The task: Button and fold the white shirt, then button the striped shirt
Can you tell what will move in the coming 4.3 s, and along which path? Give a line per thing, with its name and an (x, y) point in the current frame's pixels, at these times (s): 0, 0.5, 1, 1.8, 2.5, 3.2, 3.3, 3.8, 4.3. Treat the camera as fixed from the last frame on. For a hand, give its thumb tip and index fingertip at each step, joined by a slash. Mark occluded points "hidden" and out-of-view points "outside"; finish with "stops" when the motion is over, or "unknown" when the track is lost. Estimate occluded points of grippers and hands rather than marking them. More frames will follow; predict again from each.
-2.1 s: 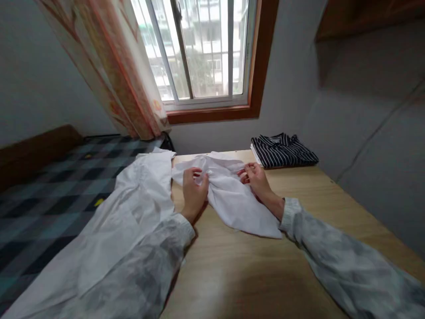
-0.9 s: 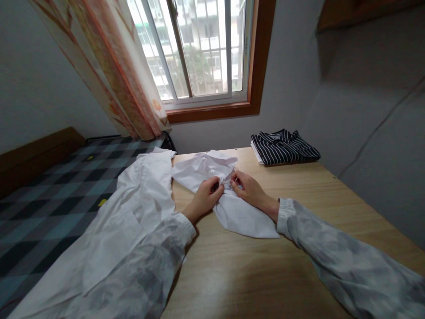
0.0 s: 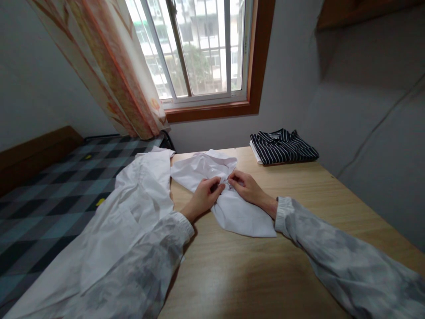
white shirt: (224, 193) (228, 198) (222, 180) (223, 181) (220, 203) (219, 209) (218, 200) (228, 197) (224, 195)
left hand: (225, 186)/(219, 193) (231, 191)/(224, 197) (203, 173)/(200, 173) (214, 192)/(209, 197) (190, 208)/(179, 217) (178, 166)/(177, 169) (174, 155)/(173, 158) (198, 162)/(195, 164) (194, 161)/(190, 162)
right hand: (229, 181)/(229, 184) (229, 184)/(229, 185) (259, 157)/(260, 160) (258, 154)/(263, 153) (289, 172)/(293, 174) (241, 147)/(235, 145) (253, 130)/(246, 125) (248, 155)/(253, 157) (244, 146)/(245, 148)

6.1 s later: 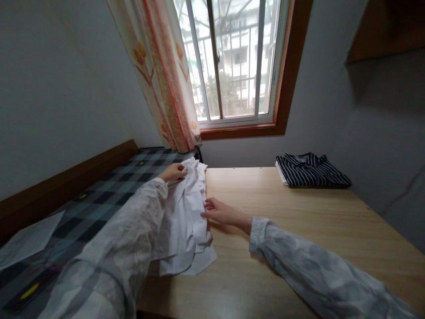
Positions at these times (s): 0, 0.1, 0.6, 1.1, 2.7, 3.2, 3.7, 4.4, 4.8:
white shirt: (186, 211) (187, 213) (181, 203) stops
black striped shirt: (312, 171) (312, 171) (309, 167) (302, 173) (265, 199) (270, 188) (276, 199) (272, 188) (271, 193)
left hand: (194, 172)/(188, 172) (196, 181)/(190, 180) (219, 167)/(218, 166) (255, 178)/(252, 183) (235, 190)/(228, 183) (240, 187)/(236, 192) (229, 197)/(220, 198) (234, 192)/(235, 194) (238, 194)/(242, 193)
right hand: (200, 216)/(199, 207) (221, 208)/(220, 199) (304, 182)/(310, 170) (301, 185)/(296, 180) (284, 217)/(277, 195) (304, 182)/(304, 181) (317, 180)/(326, 179) (239, 200)/(240, 192) (240, 197)/(239, 193)

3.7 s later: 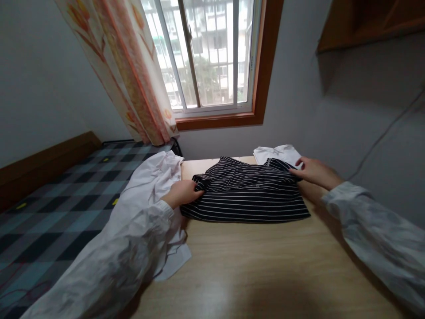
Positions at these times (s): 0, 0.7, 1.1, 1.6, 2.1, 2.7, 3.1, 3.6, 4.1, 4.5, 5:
left hand: (205, 192)/(196, 194) (210, 187)/(211, 189) (214, 188)/(218, 186) (216, 190)/(214, 197) (218, 194)/(222, 195) (219, 193)/(219, 195) (207, 181)/(209, 183) (220, 192)/(217, 193) (212, 182)/(208, 189) (218, 187)/(211, 191) (219, 190)/(213, 188)
right hand: (289, 168)/(297, 166) (216, 194)/(216, 186) (216, 191)/(215, 187) (218, 188)/(218, 189) (220, 186)/(219, 187) (218, 188)/(222, 192) (224, 178)/(226, 182) (221, 180)/(222, 181) (218, 190)/(218, 188) stops

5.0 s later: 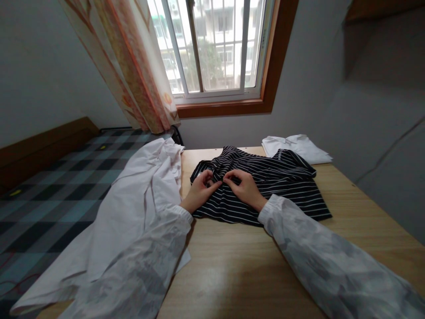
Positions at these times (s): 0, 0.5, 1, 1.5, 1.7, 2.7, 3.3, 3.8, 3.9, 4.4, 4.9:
left hand: (223, 183)/(216, 180) (224, 185)/(215, 180) (223, 187)/(218, 183) (222, 182)/(219, 186) (222, 184)/(219, 188) (220, 182)/(213, 186) (224, 185)/(222, 185) (221, 185)/(221, 186) (220, 186)/(221, 185) (209, 180)/(211, 182) (224, 194)/(229, 194)
right hand: (224, 179)/(224, 180) (226, 180)/(224, 183) (225, 180)/(224, 181) (226, 179)/(225, 180) (226, 179)/(225, 181) (221, 186)/(220, 184) (224, 179)/(223, 182) (224, 179)/(225, 181) (225, 178)/(226, 180) (229, 171)/(230, 173) (229, 178)/(228, 175)

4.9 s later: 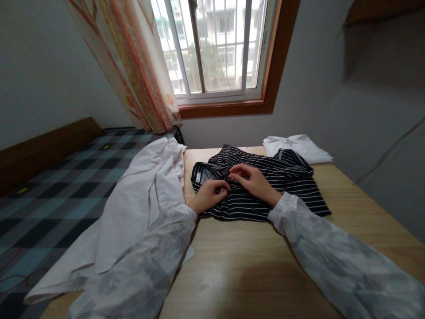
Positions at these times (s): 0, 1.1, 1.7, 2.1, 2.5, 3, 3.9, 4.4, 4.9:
black striped shirt: (259, 177) (250, 176) (253, 175) (253, 173) (254, 173) (254, 174) (240, 181) (242, 175) (242, 175)
left hand: (226, 192)/(231, 192) (232, 187)/(232, 190) (231, 186)/(230, 190) (231, 185)/(229, 189) (231, 187)/(230, 189) (233, 191)/(230, 192) (222, 177)/(221, 174) (239, 193)/(239, 193) (238, 193)/(238, 195)
right hand: (231, 176)/(230, 173) (241, 184)/(239, 184) (232, 191)/(234, 194) (233, 192)/(234, 195) (235, 189)/(235, 193) (234, 192)/(231, 194) (244, 184)/(243, 185) stops

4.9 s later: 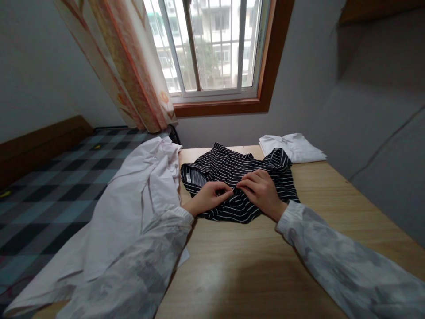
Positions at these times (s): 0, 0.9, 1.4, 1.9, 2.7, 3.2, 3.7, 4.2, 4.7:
black striped shirt: (238, 175) (236, 175) (236, 175) (230, 178) (231, 176) (231, 177) (231, 177) (229, 181) (228, 181)
left hand: (234, 193)/(234, 195) (231, 188)/(229, 192) (230, 189)/(229, 194) (208, 170)/(209, 174) (235, 195)/(232, 192) (231, 190)/(232, 192) (232, 191)/(231, 193) (215, 172)/(215, 177) (221, 179)/(216, 186)
right hand: (239, 186)/(237, 188) (233, 192)/(234, 189) (232, 191)/(231, 193) (241, 191)/(241, 198) (241, 188)/(235, 188) (235, 192)/(236, 190) (234, 193)/(232, 195) (244, 190)/(241, 191) (242, 186)/(239, 185)

